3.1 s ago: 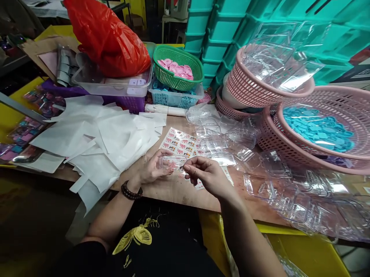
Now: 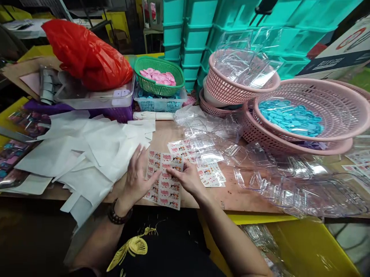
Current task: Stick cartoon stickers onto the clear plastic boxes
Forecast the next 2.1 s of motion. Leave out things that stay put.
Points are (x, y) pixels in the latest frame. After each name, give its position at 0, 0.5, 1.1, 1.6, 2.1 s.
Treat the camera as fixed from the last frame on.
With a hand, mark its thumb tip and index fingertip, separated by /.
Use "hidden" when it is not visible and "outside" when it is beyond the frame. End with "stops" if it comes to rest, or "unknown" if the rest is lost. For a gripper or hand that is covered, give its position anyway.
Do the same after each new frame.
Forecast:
cartoon sticker sheet: (162, 180) (163, 189) (165, 190) (169, 190) (155, 174)
left hand: (160, 168)/(149, 151) (174, 167)/(174, 168) (176, 169)/(175, 171) (175, 163)/(171, 169) (170, 148)/(165, 152)
right hand: (166, 168)/(169, 164) (183, 164)/(188, 169) (178, 171)/(182, 174) (180, 169)/(173, 166) (197, 176)/(194, 171)

